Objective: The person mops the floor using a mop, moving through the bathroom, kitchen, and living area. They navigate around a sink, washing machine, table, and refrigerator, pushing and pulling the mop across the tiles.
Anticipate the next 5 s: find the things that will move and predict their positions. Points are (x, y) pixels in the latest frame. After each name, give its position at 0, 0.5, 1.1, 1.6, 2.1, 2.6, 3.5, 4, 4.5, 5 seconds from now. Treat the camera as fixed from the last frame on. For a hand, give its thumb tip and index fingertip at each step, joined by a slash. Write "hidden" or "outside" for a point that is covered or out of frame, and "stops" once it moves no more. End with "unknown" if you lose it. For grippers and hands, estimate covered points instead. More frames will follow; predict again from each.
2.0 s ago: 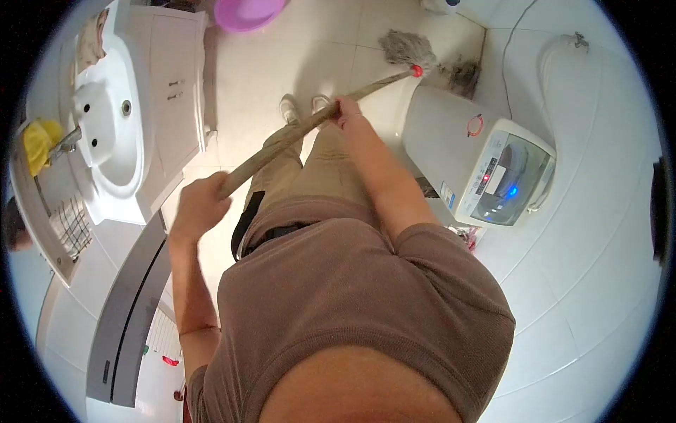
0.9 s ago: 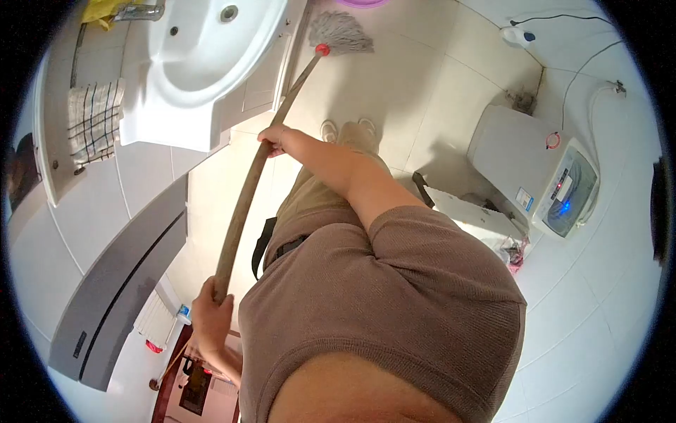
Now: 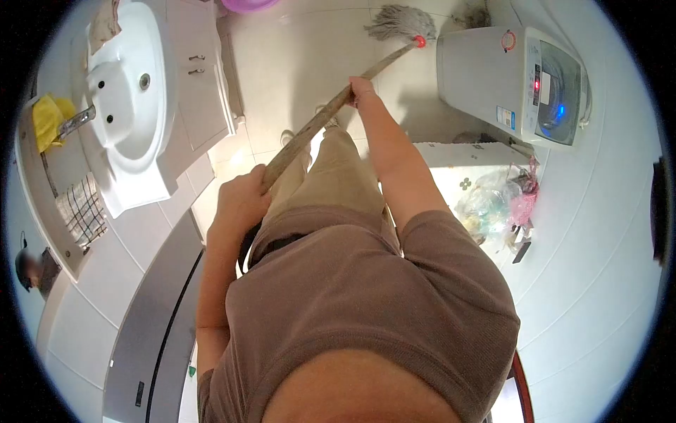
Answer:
wooden-handled string mop: (340, 100) (255, 151) (201, 204) (271, 163) (346, 156) (260, 183) (377, 165) (292, 191) (207, 229) (215, 256)
left hand: (266, 187)/(261, 171) (213, 264)/(205, 249) (181, 342)/(173, 330) (176, 293)/(174, 278) (235, 259)/(234, 240) (169, 300)/(166, 285) (328, 201)/(326, 189) (224, 252)/(224, 238) (188, 323)/(182, 313) (180, 341)/(175, 330)
right hand: (349, 74)/(348, 78) (264, 119)/(266, 120) (191, 214)/(195, 214) (250, 152)/(253, 153) (326, 141)/(326, 145) (238, 175)/(239, 175) (390, 136)/(387, 140) (303, 161)/(304, 163) (206, 221)/(211, 222) (206, 240)/(209, 242)

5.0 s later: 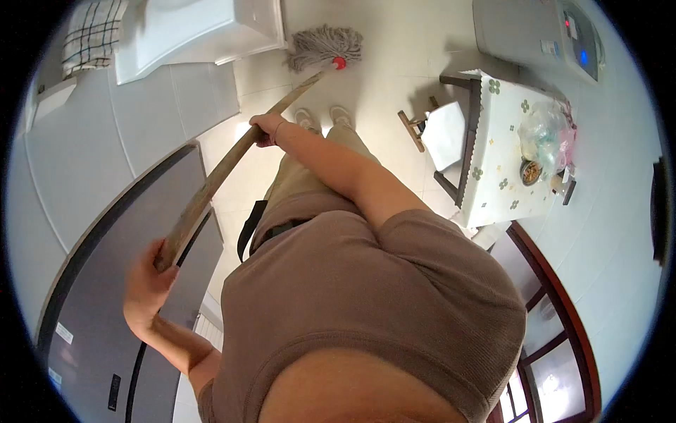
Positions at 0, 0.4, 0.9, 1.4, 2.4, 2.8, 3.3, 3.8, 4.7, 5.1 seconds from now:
wooden-handled string mop: (278, 109) (336, 126) (311, 161) (230, 215) (326, 228) (311, 241) (270, 298) (254, 307) (360, 288) (342, 295)
left hand: (173, 266)/(166, 241) (254, 218)/(249, 193) (247, 249)/(244, 230) (214, 328)/(205, 317) (287, 301)/(285, 292) (279, 304)/(276, 294) (266, 365)/(259, 359) (264, 375)/(257, 371) (327, 335)/(329, 329) (317, 343)/(315, 335)
right hand: (249, 119)/(251, 124) (333, 110)/(337, 113) (319, 133)/(320, 135) (226, 213)/(229, 214) (329, 187)/(330, 188) (313, 203)/(316, 203) (265, 295)/(268, 297) (247, 305)/(247, 301) (362, 255)/(363, 255) (342, 268)/(342, 267)

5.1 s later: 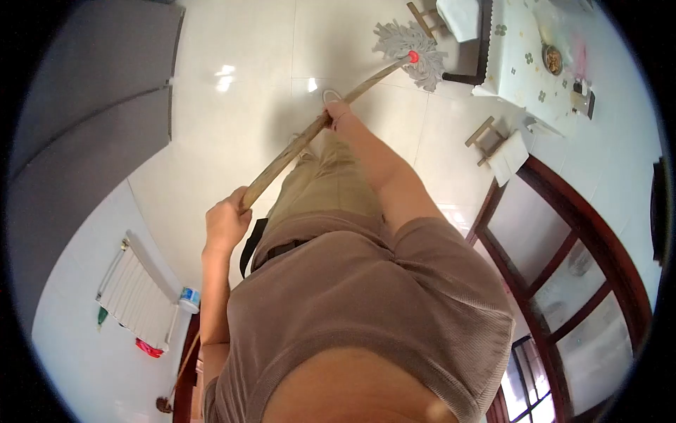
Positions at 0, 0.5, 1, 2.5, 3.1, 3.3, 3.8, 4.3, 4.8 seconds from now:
wooden-handled string mop: (319, 123) (337, 131) (366, 116) (359, 89) (254, 198) (233, 203) (248, 215) (354, 202) (429, 195)
left hand: (248, 209)/(246, 187) (291, 199)/(290, 185) (327, 170)/(326, 158) (316, 116)/(317, 113) (233, 286)/(227, 271) (227, 325)/(222, 312) (208, 333)/(203, 317) (296, 286)/(295, 270) (413, 226)/(411, 219)
right hand: (322, 104)/(324, 104) (344, 108)/(342, 114) (376, 98)/(375, 100) (360, 81)/(367, 85) (255, 173)/(262, 175) (232, 208)/(241, 209) (235, 212)/(239, 210) (350, 172)/(353, 174) (432, 168)/(431, 172)

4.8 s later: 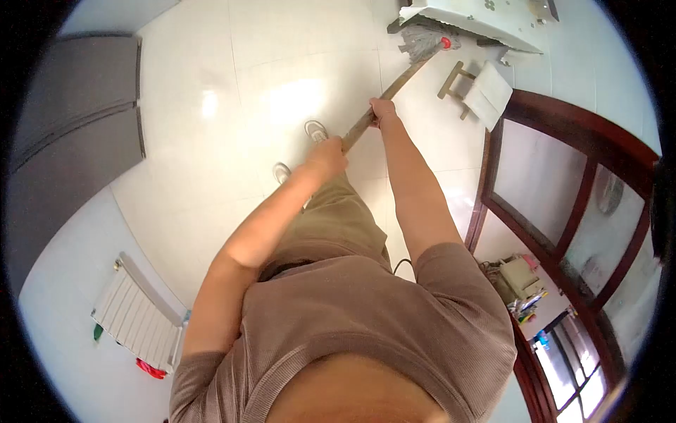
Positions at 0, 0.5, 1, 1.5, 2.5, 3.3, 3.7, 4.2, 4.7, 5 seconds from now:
wooden-handled string mop: (365, 121) (309, 158) (235, 234) (328, 175) (427, 175) (380, 178) (437, 167) (410, 193) (304, 207) (217, 256)
left hand: (339, 153)/(338, 147) (240, 258)/(238, 242) (196, 354)/(190, 340) (218, 296)/(220, 275) (406, 227)/(400, 217) (310, 296)/(301, 279) (410, 217)/(402, 202) (375, 225)/(370, 210) (211, 282)/(212, 267) (179, 352)/(173, 341)
right hand: (369, 96)/(370, 101) (289, 163)/(293, 168) (215, 239)/(220, 238) (287, 165)/(289, 163) (425, 149)/(425, 151) (347, 174)/(344, 175) (434, 143)/(432, 146) (415, 171)/(414, 174) (288, 194)/(284, 195) (207, 255)/(206, 257)

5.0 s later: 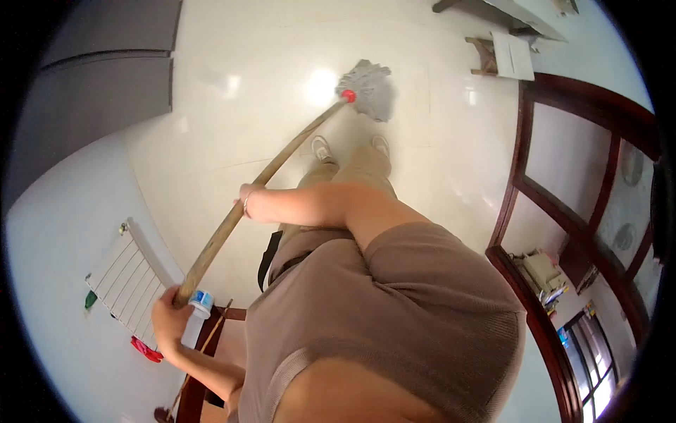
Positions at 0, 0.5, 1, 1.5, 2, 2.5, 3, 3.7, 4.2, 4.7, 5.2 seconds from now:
wooden-handled string mop: (263, 178) (275, 130) (442, 113) (486, 170) (430, 180) (318, 199) (247, 233) (432, 191) (439, 220) (332, 232) (222, 267)
left hand: (188, 305)/(181, 288) (228, 273)/(217, 253) (377, 198)/(376, 174) (476, 184)/(475, 180) (395, 206)/(397, 192) (221, 276)/(224, 261) (198, 353)/(190, 337) (396, 238)/(399, 225) (418, 238)/(419, 233) (267, 270)/(274, 260) (185, 360)/(178, 348)
right hand: (245, 186)/(243, 188) (249, 139)/(250, 143) (402, 96)/(400, 99) (485, 153)/(484, 156) (428, 161)/(424, 166) (286, 192)/(291, 196) (221, 240)/(223, 235) (430, 161)/(427, 161) (441, 202)/(443, 203) (339, 206)/(341, 210) (208, 280)/(211, 281)

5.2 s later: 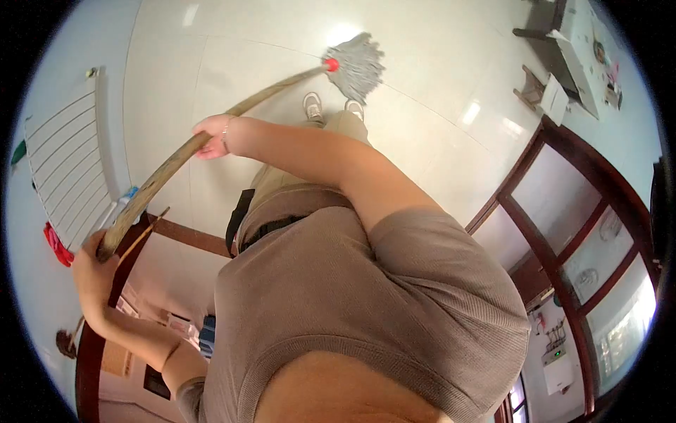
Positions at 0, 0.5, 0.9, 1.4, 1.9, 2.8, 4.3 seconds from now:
wooden-handled string mop: (239, 109) (225, 83) (343, 52) (364, 55) (248, 113) (211, 55) (177, 189)
left hand: (106, 258)/(101, 230) (107, 248)/(100, 216) (244, 182)/(238, 160) (337, 108)/(335, 112) (208, 251)/(211, 246) (164, 206)/(154, 186) (156, 274)/(153, 262)
right hand: (193, 132)/(194, 138) (188, 99)/(189, 99) (305, 64)/(303, 68) (360, 35)/(363, 40) (237, 137)/(251, 140) (205, 74)/(206, 78) (190, 167)/(196, 169)

